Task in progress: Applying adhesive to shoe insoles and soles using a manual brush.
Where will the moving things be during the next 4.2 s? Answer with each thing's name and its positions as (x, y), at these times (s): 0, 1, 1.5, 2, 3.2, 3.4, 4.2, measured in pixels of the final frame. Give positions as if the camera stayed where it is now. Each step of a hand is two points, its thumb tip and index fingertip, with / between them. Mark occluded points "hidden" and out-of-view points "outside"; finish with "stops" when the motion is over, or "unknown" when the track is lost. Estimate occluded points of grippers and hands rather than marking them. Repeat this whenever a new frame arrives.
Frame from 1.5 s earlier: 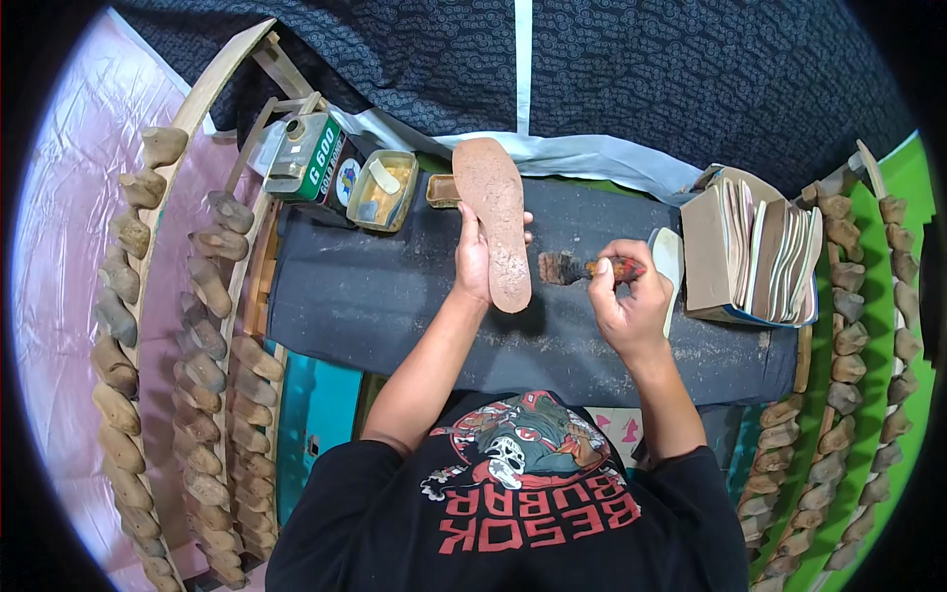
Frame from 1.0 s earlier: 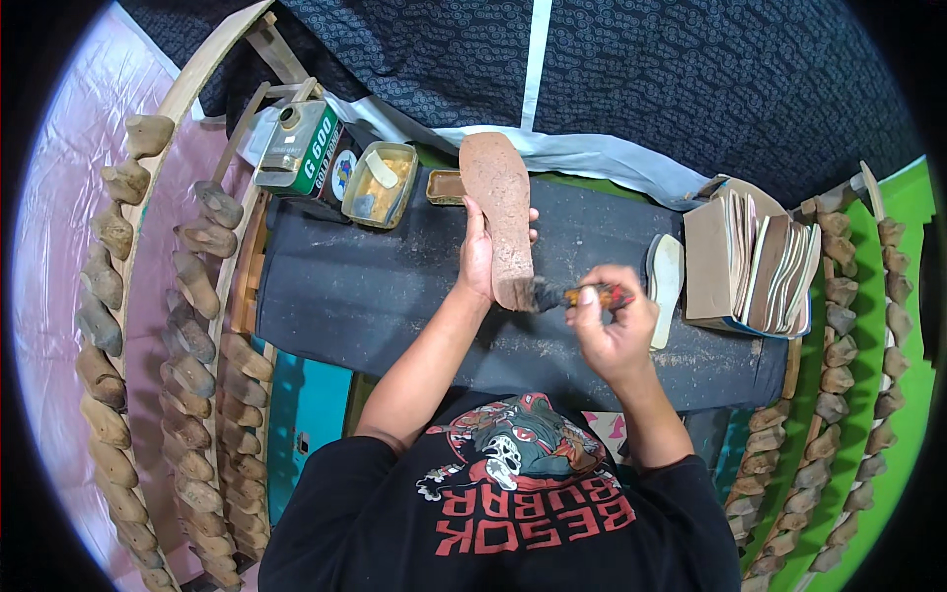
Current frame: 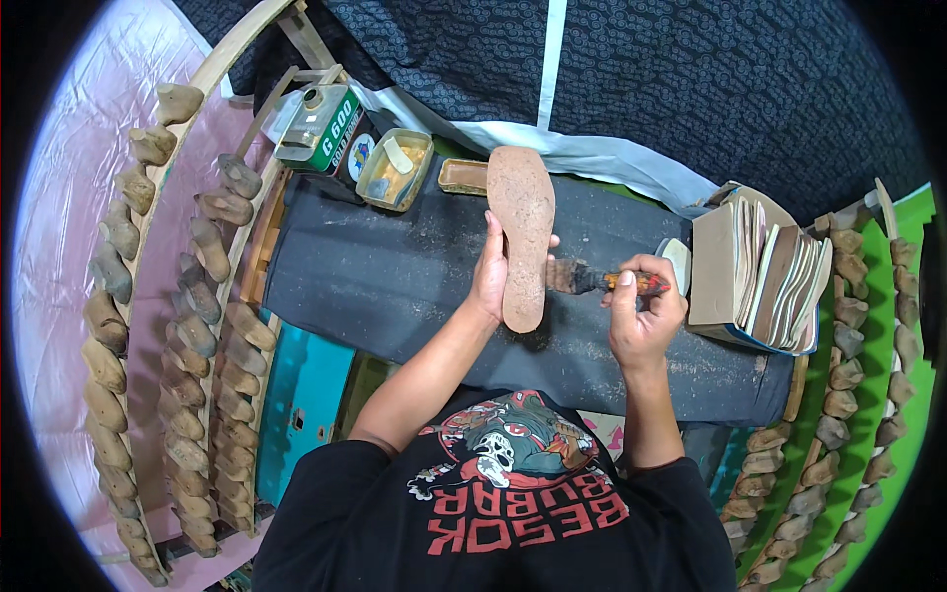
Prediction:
brown and white insole: (522, 237) (528, 233) (522, 231) (471, 264) (443, 286) (443, 283) (436, 311)
glue brush with red-orange handle: (596, 280) (570, 286) (591, 285) (556, 264) (487, 180) stops
left hand: (485, 213)/(539, 215) (495, 210)/(540, 208) (489, 208)/(533, 204) (441, 245)/(477, 235) (417, 270)/(452, 254) (425, 271)/(451, 259) (405, 299)/(372, 264)
right hand: (617, 273)/(623, 267) (579, 283)/(587, 278) (609, 275)/(612, 274) (567, 260)/(569, 253) (533, 217)/(541, 213) (490, 294)/(489, 286) (482, 339)/(477, 330)

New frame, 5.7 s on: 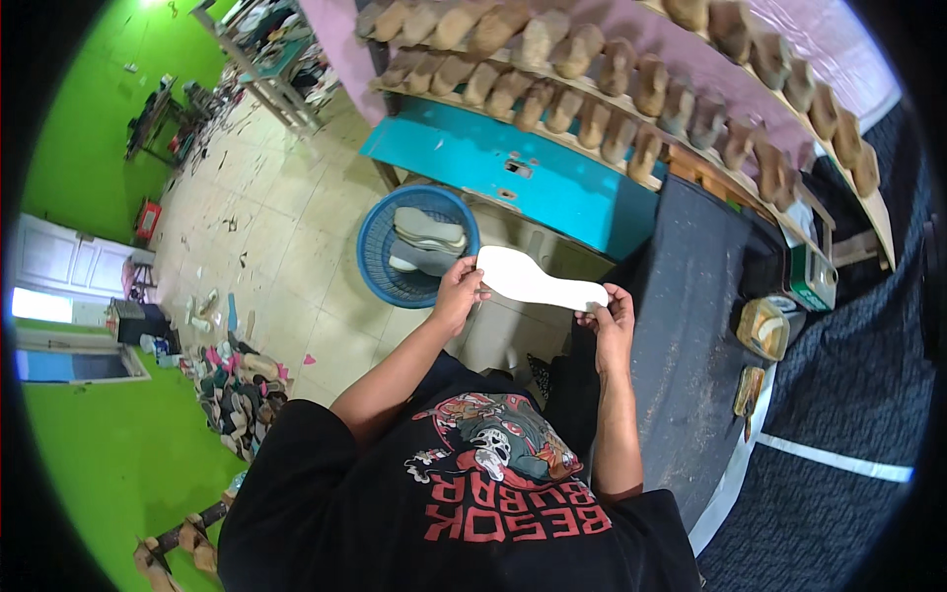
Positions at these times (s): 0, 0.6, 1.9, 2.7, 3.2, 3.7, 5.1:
brown and white insole: (539, 284) (426, 295) (426, 267) (420, 260) (420, 260) (420, 260) hidden
left hand: (482, 271)/(485, 260) (396, 288)/(392, 271) (412, 293)/(409, 269) (407, 302)/(415, 285) (397, 312)/(410, 300) (400, 315)/(402, 318) (639, 431)/(635, 437)
right hand: (597, 307)/(604, 288) (465, 304)/(475, 297) (432, 301)/(443, 276) (456, 276)/(461, 267) (434, 330)/(437, 329) (465, 403)/(467, 408) (619, 474)/(622, 472)

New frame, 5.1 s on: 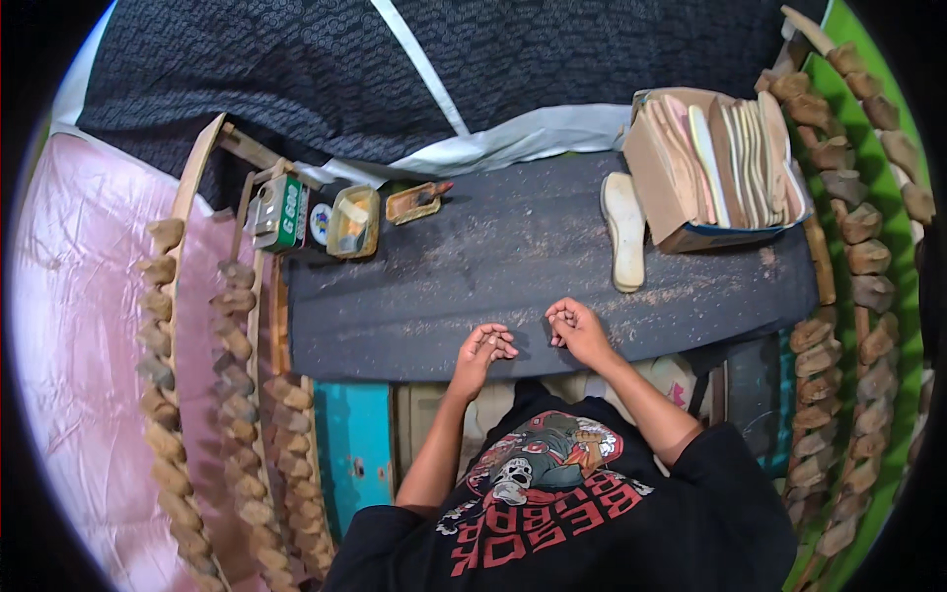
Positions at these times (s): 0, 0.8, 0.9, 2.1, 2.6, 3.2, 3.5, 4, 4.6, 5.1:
pink printed insole with white back: (624, 229) (620, 225) (621, 225) (521, 262) (457, 298) (427, 297) (427, 294) (433, 285) stops
left hand: (493, 335)/(504, 329) (596, 258)/(602, 245) (600, 256)/(603, 242) (499, 254)/(536, 252) (437, 290)/(476, 292) (407, 292)/(442, 287) (409, 289)/(442, 285) (414, 281)/(446, 274) (408, 283)/(439, 269) (409, 280)/(438, 266)
right hand: (551, 322)/(548, 319) (621, 272)/(646, 259) (617, 275)/(644, 256) (531, 276)/(524, 244) (455, 200)/(469, 198) (433, 174)/(443, 178) (431, 175)/(441, 177) (440, 174)/(449, 174) (439, 176)/(442, 171) (442, 183)/(444, 176)

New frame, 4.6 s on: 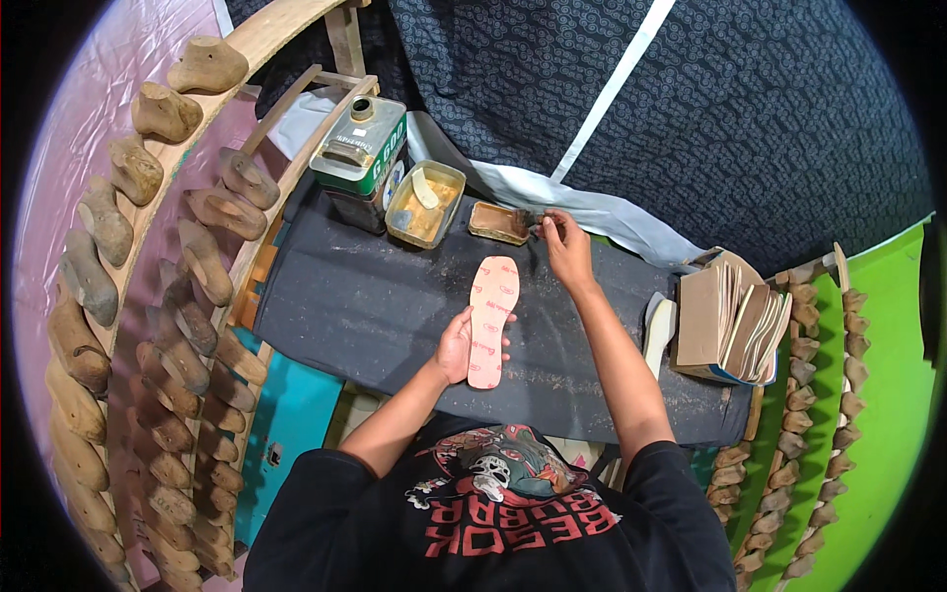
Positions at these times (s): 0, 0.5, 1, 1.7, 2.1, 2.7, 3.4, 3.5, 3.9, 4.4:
glue brush with red-orange handle: (539, 221) (535, 220) (536, 224) (546, 227) (589, 245) (653, 289) (674, 306) (669, 316) (671, 301) (651, 299)
pink printed insole with white back: (490, 321) (491, 318) (494, 318) (500, 321) (515, 323) (562, 329) (571, 344) (569, 343) (573, 333) (565, 324)
left hand: (471, 305)/(509, 307) (472, 303)/(508, 303) (474, 300)/(509, 301) (484, 302)/(520, 307) (498, 305)/(533, 313) (547, 311)/(578, 317) (552, 329)/(585, 331) (551, 328)/(585, 331) (552, 315)/(588, 322) (542, 306)/(577, 318)
right hand: (551, 218)/(550, 213) (549, 227)/(549, 218) (550, 232)/(551, 220) (564, 233)/(560, 223) (606, 247)/(600, 243) (650, 280)/(646, 275) (648, 293)/(648, 287) (647, 297)/(644, 292) (653, 287)/(652, 281) (633, 302)/(636, 293)

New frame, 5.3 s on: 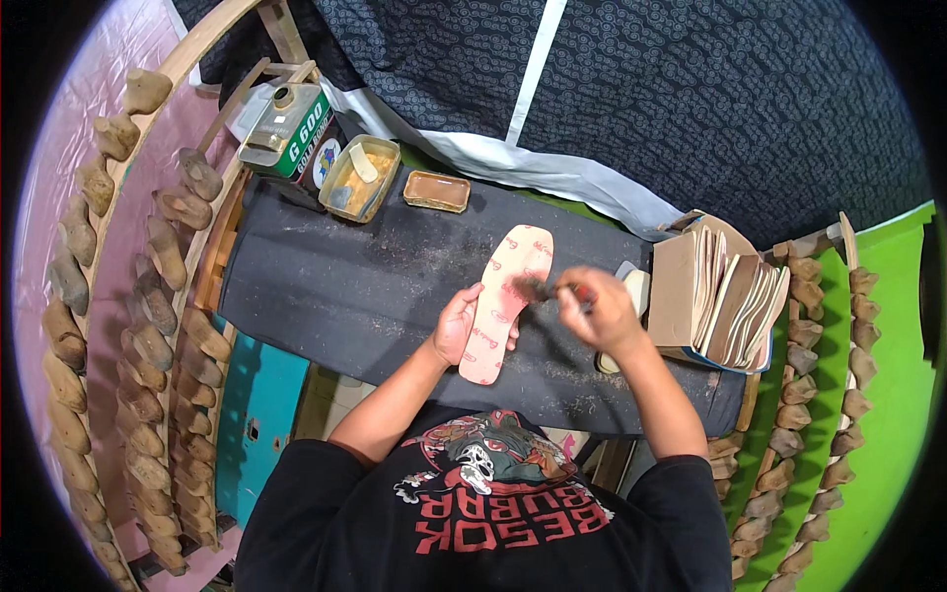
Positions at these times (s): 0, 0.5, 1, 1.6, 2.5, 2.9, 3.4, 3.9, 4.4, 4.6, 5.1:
glue brush with red-orange handle: (550, 292) (557, 295) (552, 299) (516, 205) (475, 178) (469, 260) (467, 273) (460, 263) (470, 250) (479, 245) (485, 249)
pink printed insole with white back: (503, 305) (500, 305) (502, 308) (466, 309) (434, 299) (455, 296) (463, 305) (459, 308) (459, 304) stops
left hand: (476, 284)/(516, 301) (474, 284)/(515, 300) (475, 286)/(516, 302) (438, 292)/(480, 302) (408, 283)/(446, 282) (432, 276)/(469, 282) (444, 286)/(478, 292) (441, 287)/(477, 297) (437, 292)/(476, 292) (438, 292)/(477, 285) (439, 293)/(478, 280)
right hand: (561, 290)/(566, 279) (575, 284)/(578, 273) (566, 289)/(570, 279) (533, 195)/(531, 193) (499, 174)/(495, 169) (478, 258)/(482, 247) (477, 265)/(479, 256) (472, 253)/(474, 242) (480, 241)/(486, 233) (486, 244)/(491, 232) (495, 242)/(501, 235)

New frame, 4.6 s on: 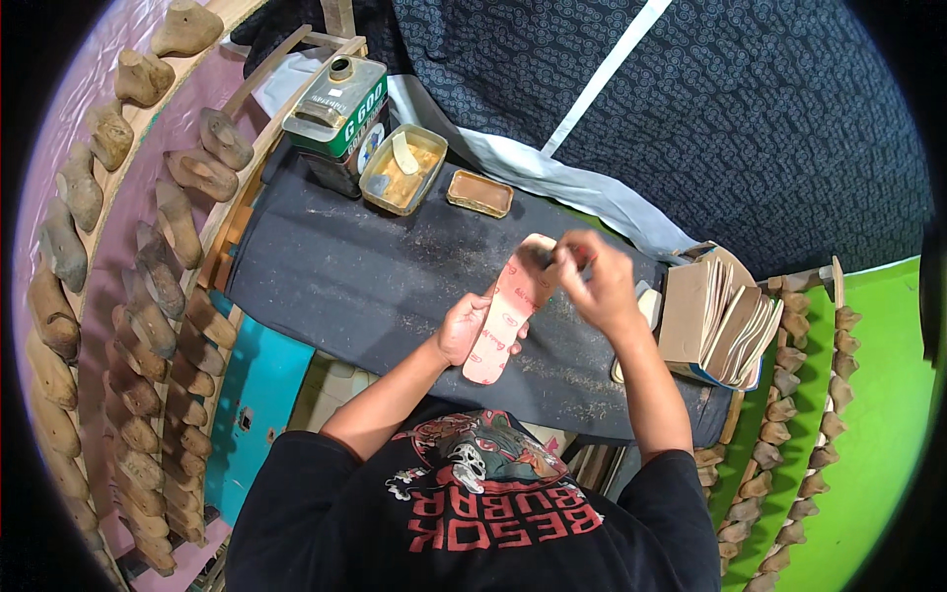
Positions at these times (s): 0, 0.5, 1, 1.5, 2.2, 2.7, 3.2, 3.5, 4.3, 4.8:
glue brush with red-orange handle: (550, 259) (554, 263) (570, 231) (538, 272) (536, 202) (506, 195) (548, 179) (532, 224) (515, 273) (514, 281)
pink printed insole with white back: (507, 308) (509, 307) (514, 309) (508, 293) (488, 289) (434, 282) (463, 260) (480, 246) (490, 244) (494, 243)
left hand: (484, 296)/(522, 293) (485, 297)/(524, 288) (488, 295)/(527, 287) (480, 281)/(516, 280) (460, 277)/(499, 280) (407, 277)/(447, 276) (434, 256)/(474, 259) (453, 241)/(491, 248) (462, 238)/(500, 244) (466, 237)/(502, 243)
right hand: (557, 259)/(563, 249) (565, 258)/(571, 252) (585, 221)/(590, 218) (545, 274)/(552, 260) (548, 199)/(552, 193) (509, 191)/(516, 185) (555, 190)/(562, 180) (552, 232)/(554, 216) (527, 285)/(526, 270) (528, 290)/(526, 277)

